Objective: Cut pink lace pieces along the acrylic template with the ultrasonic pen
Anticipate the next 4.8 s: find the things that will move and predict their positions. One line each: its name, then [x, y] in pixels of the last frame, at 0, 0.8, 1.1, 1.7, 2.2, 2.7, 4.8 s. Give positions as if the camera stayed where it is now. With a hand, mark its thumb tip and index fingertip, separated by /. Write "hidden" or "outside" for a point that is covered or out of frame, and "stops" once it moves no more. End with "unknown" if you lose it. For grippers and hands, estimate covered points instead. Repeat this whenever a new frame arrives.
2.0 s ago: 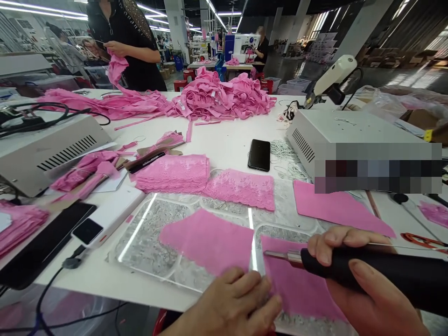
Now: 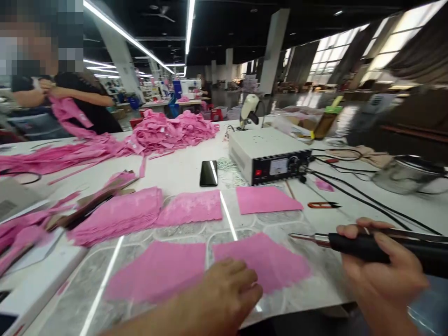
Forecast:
black ultrasonic pen: [389, 250] [350, 268] [332, 277] [332, 277] [332, 277] [332, 277] hidden
pink lace piece with lining: [266, 260] [243, 268] [202, 269] [182, 272] [183, 261] [181, 271] [182, 264]
left hand: [258, 300]/[255, 298] [253, 236]/[248, 236] [160, 257]/[160, 258] [125, 284]/[129, 281] [124, 275]/[127, 278] [115, 289]/[121, 295] [185, 319]/[199, 307]

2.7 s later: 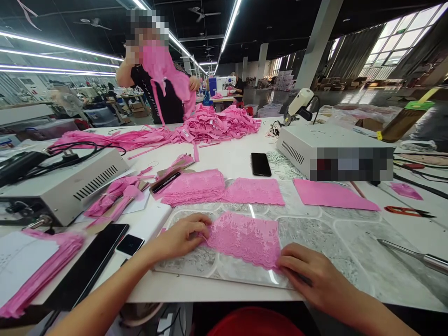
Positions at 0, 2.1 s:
left hand: [203, 236]/[208, 242] [268, 271]/[276, 267]

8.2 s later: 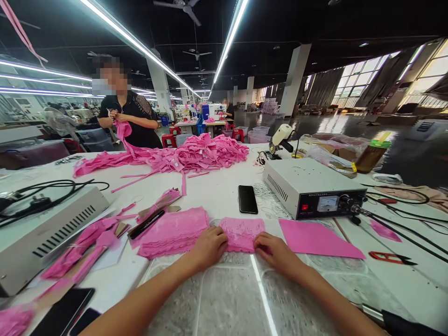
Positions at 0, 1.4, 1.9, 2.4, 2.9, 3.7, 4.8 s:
pink scalloped lace piece: [241, 233] [226, 306] [227, 301] [269, 298] [304, 315] [320, 313] [305, 309]
pink scalloped lace piece: [241, 235] [209, 314] [202, 318] [217, 306] hidden hidden [269, 272]
left hand: [230, 246]/[229, 238] [185, 333]/outside [188, 321]/[196, 328] [190, 323]/[201, 313] unknown
right hand: [259, 248]/[255, 253] outside outside/[216, 332] [292, 292]/[298, 309] [365, 328]/outside [380, 296]/[371, 307] [338, 253]/[329, 256]

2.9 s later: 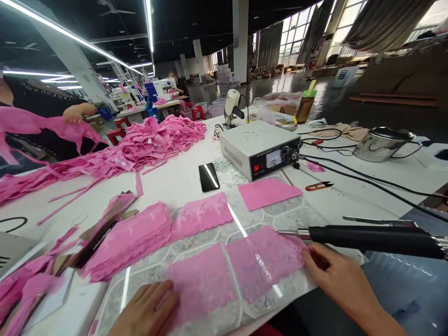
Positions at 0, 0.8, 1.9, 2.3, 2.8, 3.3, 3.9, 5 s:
pink scalloped lace piece: [265, 259] [273, 254] [265, 255] [265, 255] [265, 255] [265, 255] [265, 255] hidden
plain pink mesh piece: [267, 192] [267, 192] [269, 191] [266, 191] [261, 191] [272, 189] [271, 190] [268, 251]
plain pink mesh piece: hidden hidden hidden hidden hidden hidden [270, 189] [270, 248]
right hand: [301, 251]/[306, 261] [307, 225]/[303, 234] [281, 201]/[276, 206] [274, 200]/[270, 202] [272, 197]/[267, 195] [253, 207]/[252, 201] [255, 202]/[257, 208] [307, 252]/[288, 244]

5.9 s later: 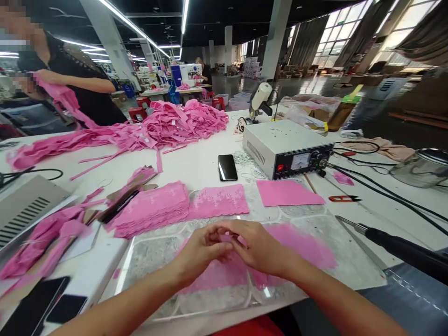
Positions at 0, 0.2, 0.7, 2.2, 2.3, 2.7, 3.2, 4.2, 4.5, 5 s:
plain pink mesh piece: [298, 247] [298, 247] [298, 247] [275, 250] [278, 251] [284, 249] [283, 248] [277, 247] [278, 247] [289, 241]
plain pink mesh piece: [218, 256] [211, 260] [204, 260] hidden [216, 244] stops
left hand: [236, 245]/[234, 239] [197, 254]/[199, 258] [177, 270]/[186, 273] unknown
right hand: [232, 239]/[214, 231] [233, 249]/[221, 244] [242, 240]/[238, 246] [302, 233]/[299, 240] [319, 240]/[315, 245] [333, 254]/[327, 254] [340, 251]/[331, 250] [339, 253]/[328, 251] [344, 257]/[329, 253] [353, 260]/[339, 252]

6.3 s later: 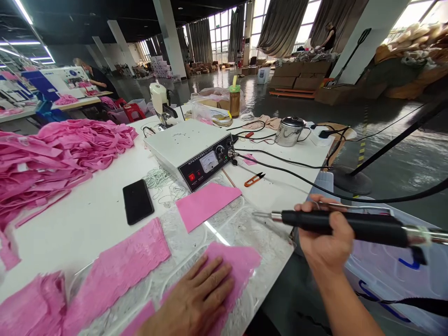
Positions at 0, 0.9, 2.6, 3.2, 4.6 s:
black ultrasonic pen: [343, 227] [351, 243] outside outside outside
left hand: [222, 303]/[237, 278] [222, 303]/[237, 281] outside/[216, 308] outside outside
right hand: [327, 210]/[319, 204] [342, 235]/[326, 228] [281, 329]/[260, 313] outside outside

